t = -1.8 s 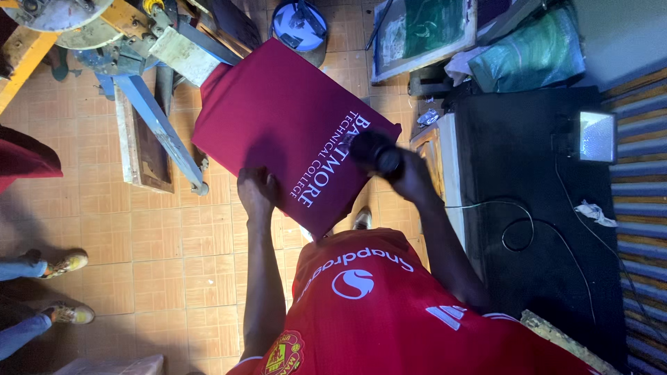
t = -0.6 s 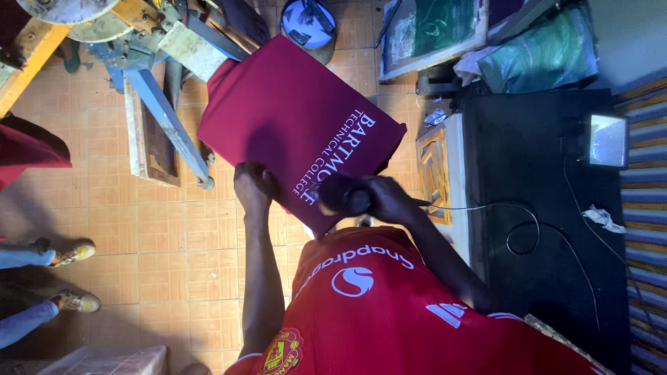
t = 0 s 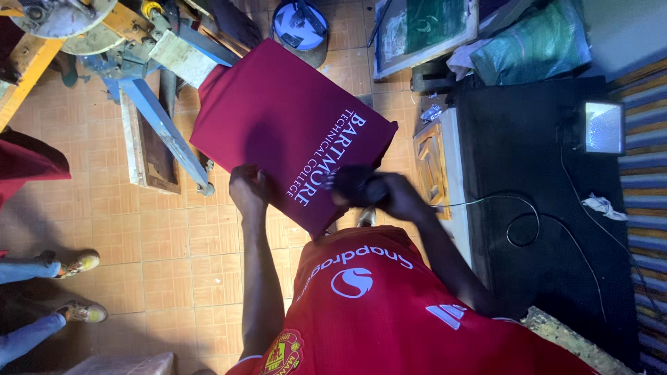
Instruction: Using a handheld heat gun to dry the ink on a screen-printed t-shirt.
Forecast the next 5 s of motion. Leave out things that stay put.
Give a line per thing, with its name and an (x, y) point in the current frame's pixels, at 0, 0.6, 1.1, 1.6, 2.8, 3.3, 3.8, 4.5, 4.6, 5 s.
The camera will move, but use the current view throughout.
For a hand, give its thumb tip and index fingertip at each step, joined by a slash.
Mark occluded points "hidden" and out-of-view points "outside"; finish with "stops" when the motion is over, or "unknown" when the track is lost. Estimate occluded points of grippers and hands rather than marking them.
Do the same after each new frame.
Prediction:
black handheld heat gun (hair dryer): (357, 185) (368, 129) (344, 175) (332, 200) (373, 159) (389, 162) (370, 149) (374, 154) (387, 148) (426, 128)
maroon printed t-shirt on platen: (293, 133) (285, 140) (297, 128) (284, 135) (313, 134) (344, 121) (316, 119) (131, 184) (108, 193) (36, 161)
left hand: (262, 174)/(259, 170) (255, 182)/(260, 181) (266, 173)/(263, 163) (261, 176)/(258, 166) (292, 171)/(290, 161) (309, 169)/(307, 159) (290, 169)/(288, 158) (281, 162)/(281, 155) (284, 162)/(282, 155) (296, 143)/(294, 136)
right hand: (364, 199)/(367, 184) (366, 149)/(378, 131) (355, 178)/(360, 171) (349, 214)/(331, 189) (369, 181)/(380, 164) (389, 184)/(396, 170) (372, 168)/(383, 161) (391, 153)/(376, 152) (391, 149)/(375, 148) (396, 141)/(405, 137)

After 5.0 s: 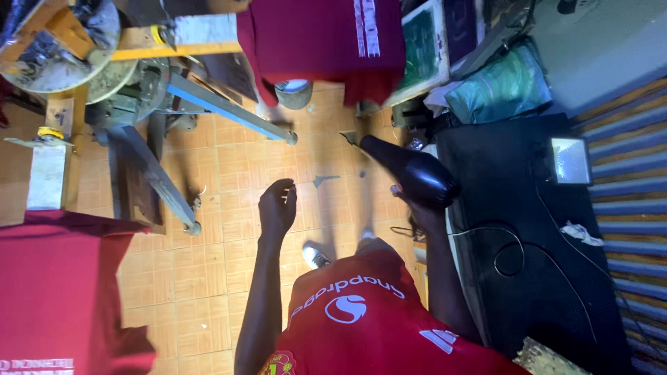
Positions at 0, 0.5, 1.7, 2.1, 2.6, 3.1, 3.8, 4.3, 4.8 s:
black handheld heat gun (hair dryer): (417, 174) (379, 168) (330, 223) (330, 251) (369, 265) (378, 208) (388, 138) (376, 129) (353, 166)
maroon printed t-shirt on platen: (323, 42) (322, 124) (235, 226) (205, 264) (122, 324) (9, 251) stops
maroon printed t-shirt on platen: hidden hidden hidden hidden hidden (317, 99) (292, 147) (292, 159) (287, 173)
left hand: (293, 189)/(291, 182) (308, 159)/(306, 150) (259, 220)/(266, 203) (256, 242)/(261, 225) (289, 261)/(289, 248) (304, 205)/(300, 189) (323, 165)/(315, 145) (308, 172)/(311, 156) (291, 184)/(302, 169)
right hand: (389, 187)/(398, 183) (402, 158)/(393, 150) (331, 239)/(348, 234) (331, 269)/(348, 262) (395, 272)/(375, 264) (382, 218)/(375, 216) (370, 154)/(379, 156) (370, 148)/(383, 150) (352, 183)/(364, 179)

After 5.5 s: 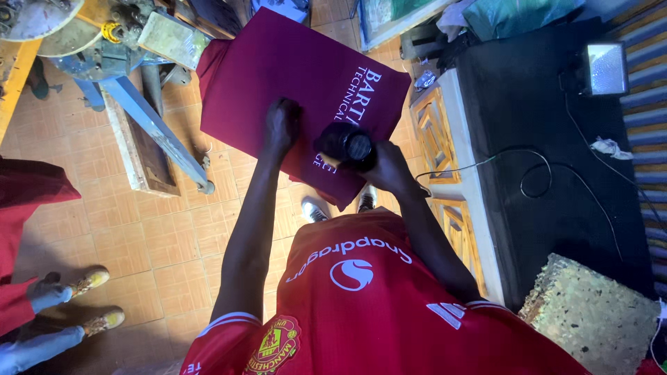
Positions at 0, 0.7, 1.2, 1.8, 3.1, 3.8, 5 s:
black handheld heat gun (hair dryer): (347, 145) (380, 111) (401, 84) (365, 164) (397, 84) (411, 82) (391, 104)
maroon printed t-shirt on platen: (300, 104) (302, 107) (295, 110) (297, 113) (296, 118) (305, 111) (308, 112)
left hand: (299, 119)/(298, 108) (289, 130)/(292, 121) (285, 135)/(288, 124) (281, 136)/(286, 123) (269, 147)/(270, 140) (294, 131)/(290, 122) (302, 135)/(297, 126)
right hand: (352, 164)/(365, 159) (385, 133)/(392, 131) (394, 108)/(410, 98) (369, 180)/(384, 171) (385, 109)/(398, 102) (405, 107)/(420, 100) (401, 123)/(407, 116)

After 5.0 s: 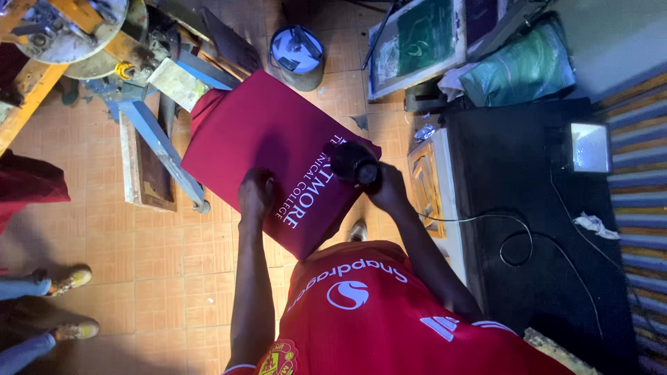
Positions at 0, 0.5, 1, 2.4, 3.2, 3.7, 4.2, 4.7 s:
black handheld heat gun (hair dryer): (354, 164) (335, 211) (355, 170) (371, 182) (417, 131) (394, 139) (387, 103) (371, 101)
maroon printed t-shirt on platen: (277, 161) (283, 158) (280, 163) (271, 176) (31, 182) stops
maroon printed t-shirt on platen: hidden hidden hidden hidden outside outside (295, 130) (290, 134)
left hand: (272, 180)/(269, 172) (270, 178)/(272, 171) (267, 176)/(270, 171) (304, 161)/(303, 153) (321, 152)/(320, 150) (328, 140)/(327, 128) (304, 160)/(303, 148) (293, 167)/(296, 155)
right hand: (362, 182)/(369, 176) (345, 222)/(345, 212) (361, 192)/(367, 184) (381, 197)/(383, 185) (398, 164)/(398, 166) (421, 131)/(407, 126) (379, 126)/(390, 122) (372, 121)/(381, 121)

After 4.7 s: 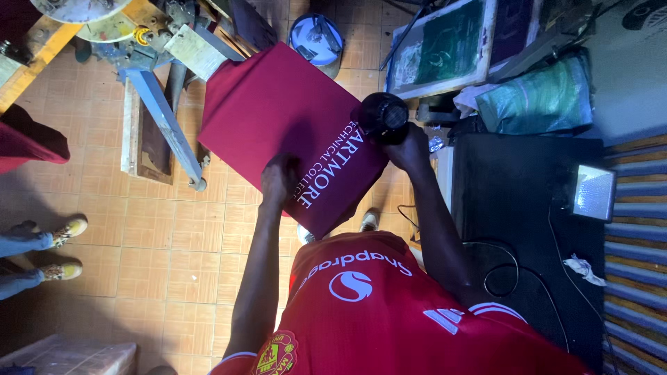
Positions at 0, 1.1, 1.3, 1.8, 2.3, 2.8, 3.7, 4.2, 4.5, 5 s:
black handheld heat gun (hair dryer): (382, 117) (280, 231) (295, 212) (363, 141) (305, 195) (333, 164) (333, 197) (280, 245) (302, 199) (376, 153)
maroon printed t-shirt on platen: (295, 135) (279, 145) (278, 149) (274, 152) (276, 150) (278, 150) (277, 147) (278, 149) (277, 154) (275, 155)
left hand: (293, 169)/(298, 158) (264, 178)/(275, 170) (261, 176)/(272, 170) (250, 184)/(245, 168) (247, 179)/(245, 167) (249, 177)/(247, 167) (250, 180)/(245, 167) (248, 182)/(244, 170) stops
right hand: (381, 138)/(390, 138) (297, 246)/(304, 230) (307, 235)/(311, 216) (352, 165)/(367, 160) (319, 216)/(324, 197) (343, 193)/(346, 182) (329, 212)/(350, 208) (290, 257)/(298, 247) (315, 219)/(321, 217) (364, 173)/(379, 166)

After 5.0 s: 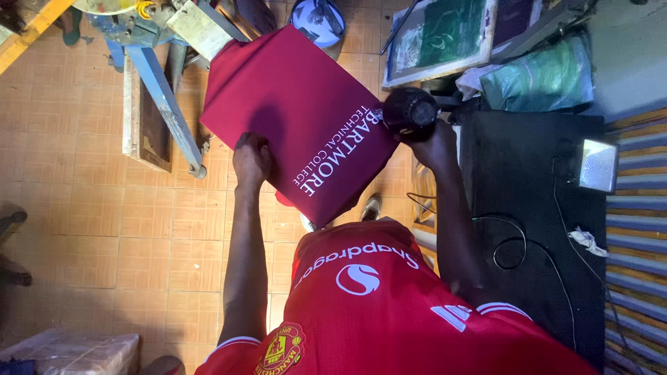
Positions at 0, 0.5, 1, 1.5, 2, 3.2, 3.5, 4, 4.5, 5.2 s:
black handheld heat gun (hair dryer): (409, 112) (361, 168) (326, 162) (402, 127) (330, 193) (354, 176) (361, 168) (417, 123) (390, 139) (418, 130)
maroon printed t-shirt on platen: (299, 122) (302, 123) (302, 125) (299, 123) (307, 118) (317, 112) stops
left hand: (266, 149)/(266, 142) (265, 150)/(266, 144) (261, 152)/(264, 145) (263, 153)/(264, 144) (269, 148)/(269, 141) (296, 125)/(292, 118) (300, 131)/(294, 124) (297, 138)/(293, 133) (295, 135)/(288, 132) (327, 119)/(323, 109)
right hand: (397, 133)/(409, 127) (363, 183)/(377, 174) (338, 193)/(345, 180) (396, 148)/(410, 141) (350, 205)/(349, 190) (366, 185)/(371, 174) (377, 184)/(378, 177) (414, 142)/(426, 141) (399, 155)/(407, 149) (423, 138)/(418, 135)

